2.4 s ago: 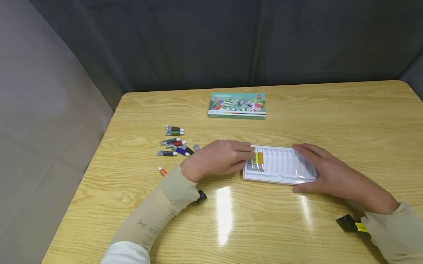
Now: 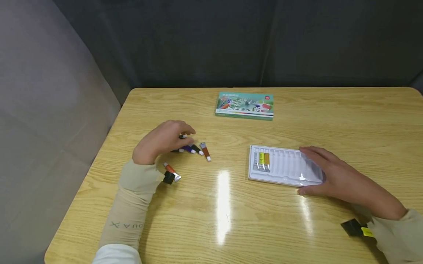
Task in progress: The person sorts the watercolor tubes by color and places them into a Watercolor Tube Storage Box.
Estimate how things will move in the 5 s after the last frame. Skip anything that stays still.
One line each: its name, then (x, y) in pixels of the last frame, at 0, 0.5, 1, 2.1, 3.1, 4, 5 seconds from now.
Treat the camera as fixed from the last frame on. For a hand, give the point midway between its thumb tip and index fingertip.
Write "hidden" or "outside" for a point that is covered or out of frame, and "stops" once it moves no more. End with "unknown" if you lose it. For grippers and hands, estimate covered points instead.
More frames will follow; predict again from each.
orange paint tube: (172, 172) (172, 172) (172, 172) (179, 169) (259, 157) (272, 164) (270, 163)
left hand: (200, 138) (196, 139) (187, 140) (186, 167) (263, 155) (278, 162) (277, 164)

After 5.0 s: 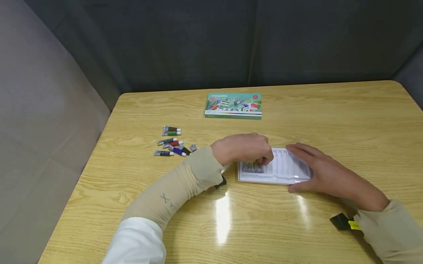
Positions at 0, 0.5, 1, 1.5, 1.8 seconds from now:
left hand: (266, 162) (263, 160) (264, 161) (252, 152) (236, 144)

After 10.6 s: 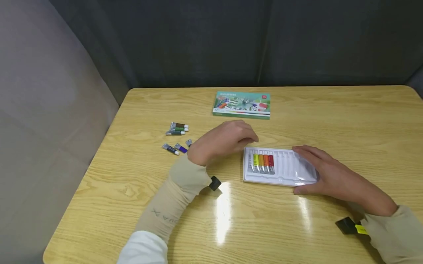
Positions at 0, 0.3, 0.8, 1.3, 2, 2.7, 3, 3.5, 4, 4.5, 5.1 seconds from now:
blue paint tube: (182, 149) (182, 149) (182, 149) (182, 149) (182, 149) (182, 149) (182, 149) (184, 151) (189, 147) (196, 139) (209, 139)
left hand: (259, 143) (251, 140) (235, 136) (228, 134) (219, 132) (212, 132) (204, 133) (193, 150) (199, 149) (207, 142) (219, 142)

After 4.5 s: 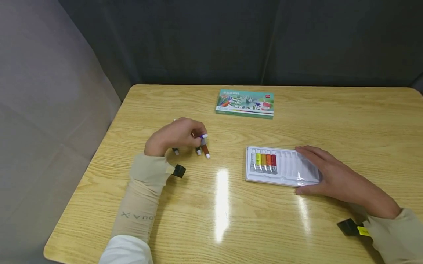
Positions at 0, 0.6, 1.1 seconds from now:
blue paint tube: (200, 137) (212, 137) (224, 141)
left hand: (210, 141) (222, 141) (236, 144)

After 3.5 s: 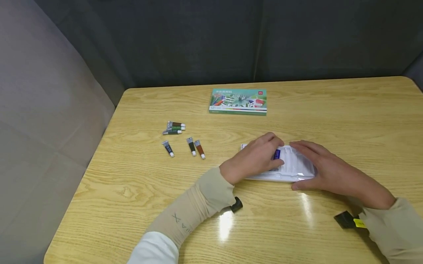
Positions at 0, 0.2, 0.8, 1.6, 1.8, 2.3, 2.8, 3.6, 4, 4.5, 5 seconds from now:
blue paint tube: (277, 155) (275, 156) (273, 157) (274, 161) (273, 162) (274, 163) stops
left hand: (287, 153) (287, 154) (285, 158) (281, 160) (280, 160) (280, 161) (281, 161) (282, 163) (280, 164) stops

